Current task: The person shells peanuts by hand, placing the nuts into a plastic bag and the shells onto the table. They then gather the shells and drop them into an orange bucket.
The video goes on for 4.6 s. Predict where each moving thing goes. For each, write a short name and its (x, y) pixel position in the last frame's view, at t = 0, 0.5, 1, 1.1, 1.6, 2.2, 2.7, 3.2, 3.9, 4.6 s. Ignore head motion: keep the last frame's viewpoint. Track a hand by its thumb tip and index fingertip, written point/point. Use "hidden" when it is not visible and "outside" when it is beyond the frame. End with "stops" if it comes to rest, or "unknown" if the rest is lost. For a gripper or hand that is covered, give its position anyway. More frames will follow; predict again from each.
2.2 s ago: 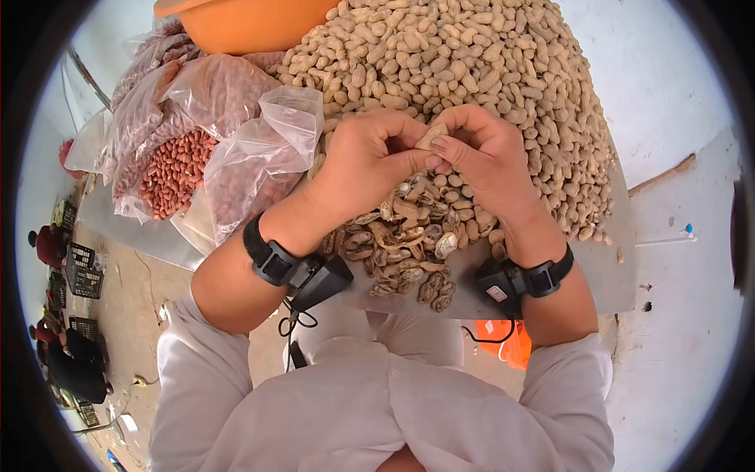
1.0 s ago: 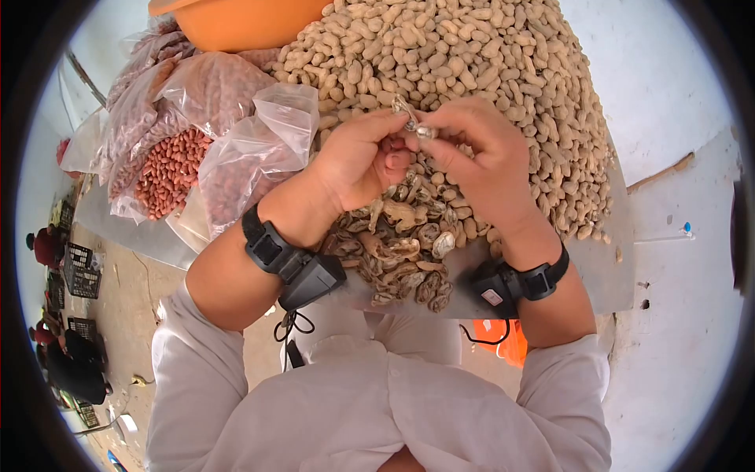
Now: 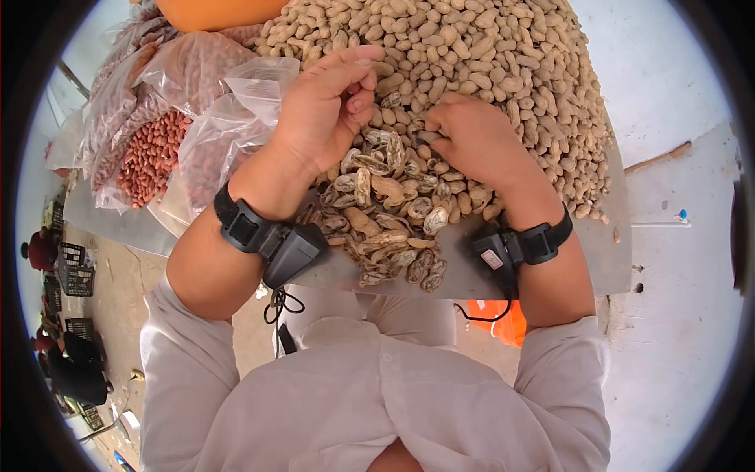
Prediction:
peanut pod: hidden (415, 86) (416, 91) (415, 92) (415, 97) (403, 113) hidden hidden hidden hidden
left hand: (364, 64)/(381, 52) (413, 97)/(422, 90) (406, 96)/(420, 94) (409, 99)/(422, 96) (402, 108)/(410, 109) (371, 61)/(393, 62) (377, 64)/(400, 73) (421, 103)/(430, 87) (418, 110)/(415, 119) (392, 76)/(411, 87)
right hand: (440, 137)/(440, 127) (431, 92)/(420, 75) (426, 106)/(422, 84) (426, 109)/(423, 85) (421, 109)/(420, 100) (418, 126)/(409, 115) (440, 140)/(425, 134) (437, 92)/(427, 80) (411, 116)/(407, 95) (428, 99)/(422, 73)

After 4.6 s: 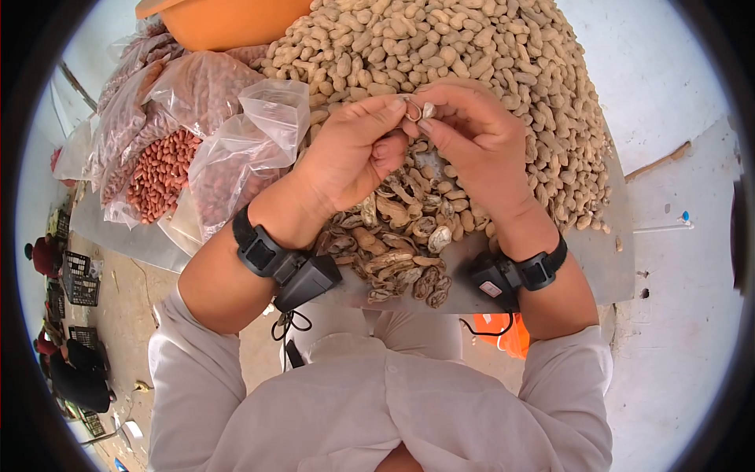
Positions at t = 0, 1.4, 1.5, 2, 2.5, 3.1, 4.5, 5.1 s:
peanut pod: hidden hidden (423, 145) (422, 115) (419, 127) (423, 123) hidden hidden
left hand: (395, 102)/(413, 111) (383, 107)/(402, 96) (392, 111)/(405, 99) (419, 126)/(426, 104) (422, 133)/(424, 140) (412, 115)/(421, 130) (404, 132)/(410, 144) (405, 114)/(416, 117)
right hand: (429, 123)/(423, 98) (435, 166)/(424, 156) (434, 146)/(426, 134) (448, 115)/(434, 103) (412, 149)/(402, 114) (415, 146)/(414, 113) (427, 165)/(423, 162) (433, 188)/(422, 166)

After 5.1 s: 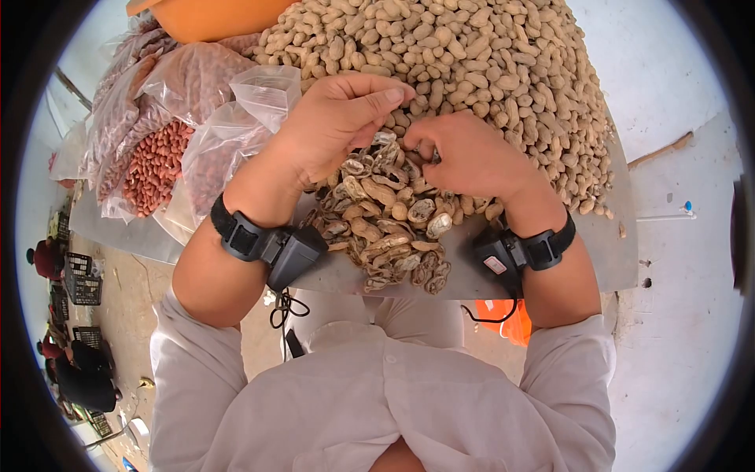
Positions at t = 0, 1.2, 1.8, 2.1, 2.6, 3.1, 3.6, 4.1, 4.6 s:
peanut pod: hidden (415, 90) (411, 87) (407, 94) (411, 103) (419, 84) (401, 95) (432, 108) hidden
left hand: (397, 92)/(410, 95) (384, 74)/(396, 82) (404, 93)/(412, 85) (410, 103)/(412, 105) (406, 105)/(410, 117) (385, 74)/(404, 85) (375, 81)/(385, 110) (319, 10)/(347, 22) (301, 35)/(294, 53)
right hand: (430, 169)/(418, 147) (425, 113)/(418, 93) (419, 106)/(418, 89) (417, 112)/(420, 108) (418, 118)/(402, 91) (427, 103)/(424, 59) (423, 105)/(399, 75) (424, 127)/(404, 96) (417, 159)/(392, 126)

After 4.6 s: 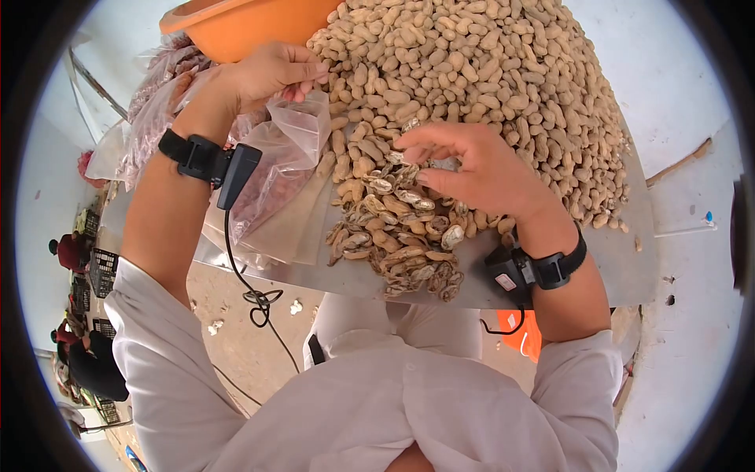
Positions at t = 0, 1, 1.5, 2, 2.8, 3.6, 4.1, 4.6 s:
peanut pod: hidden hidden hidden (453, 138) (424, 116) stops
left hand: (327, 65)/(321, 81) (383, 88)/(408, 91) (400, 109)/(420, 104) (396, 109)/(413, 102) (415, 128)/(424, 110) (415, 126)/(422, 117) (417, 126)/(423, 122) (418, 122)/(428, 115)
right hand: (428, 176)/(406, 147) (466, 153)/(464, 150) (460, 161)/(456, 152) (463, 148)/(456, 132) (432, 130)/(435, 119) (426, 134)/(427, 132) (425, 136)/(427, 138) (431, 134)/(432, 136)

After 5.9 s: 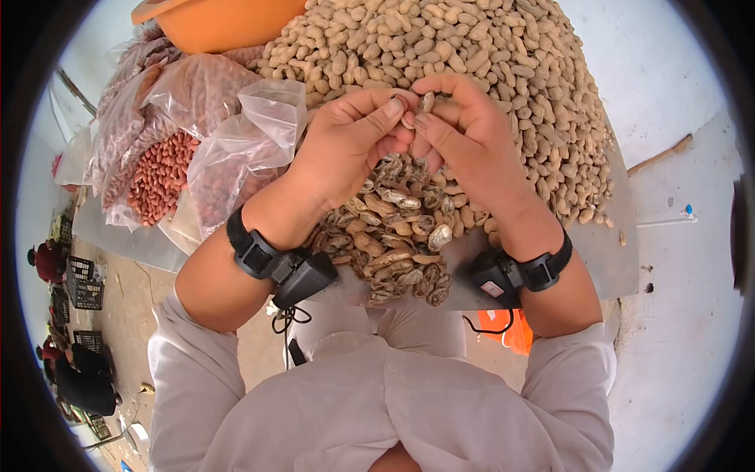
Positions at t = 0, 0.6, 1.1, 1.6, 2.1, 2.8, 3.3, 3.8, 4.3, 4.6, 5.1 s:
peanut pod: (416, 107) (415, 121) (409, 124) (408, 131) (407, 131) hidden hidden hidden hidden hidden hidden
peanut pod: hidden hidden hidden hidden hidden hidden hidden (441, 163) (434, 118) (412, 109) (407, 107)
peanut pod: hidden hidden hidden hidden hidden hidden hidden hidden (446, 94) (451, 124) hidden
left hand: (393, 102)/(414, 101) (389, 103)/(401, 120) (381, 111)/(396, 125) (377, 117)/(392, 133) (385, 120)/(395, 133) (349, 77)/(376, 80) (354, 80)/(380, 81) (371, 90)/(394, 92) (416, 124)/(427, 114) (415, 121)/(419, 106) (409, 110)/(415, 98)
right hand: (422, 121)/(418, 97) (419, 136)/(415, 113) (417, 135)/(407, 115) (413, 143)/(403, 118) (416, 144)/(402, 118) (422, 153)/(412, 131) (450, 180)/(443, 170) (454, 168)/(441, 155) (454, 107)/(442, 79) (452, 94)/(439, 83) (430, 113)/(430, 104)

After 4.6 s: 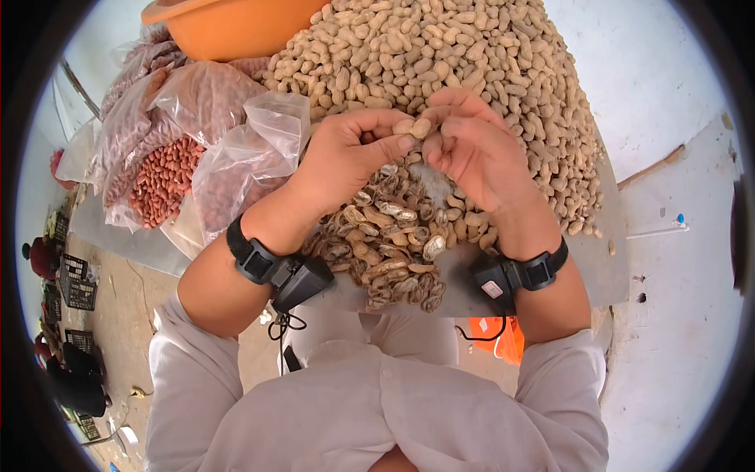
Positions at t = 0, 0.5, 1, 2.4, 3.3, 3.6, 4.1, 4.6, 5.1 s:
peanut pod: (412, 127) (407, 125) (414, 145) (416, 130) (413, 134) (418, 123) (416, 136) (410, 125) (404, 129)
left hand: (414, 138)/(418, 124) (409, 129)/(414, 117) (422, 154)/(421, 153) (409, 134)/(406, 130) (398, 125)/(401, 134) (391, 121)/(404, 131) (389, 126)/(396, 139) (411, 144)/(422, 135) (408, 150)/(411, 142)
right hand: (449, 115)/(436, 103) (427, 132)/(428, 123) (404, 161)/(402, 129) (423, 149)/(432, 138) (412, 152)/(403, 118) (419, 138)/(405, 114) (417, 148)/(411, 119) (420, 142)/(408, 107) (416, 139)/(403, 110)

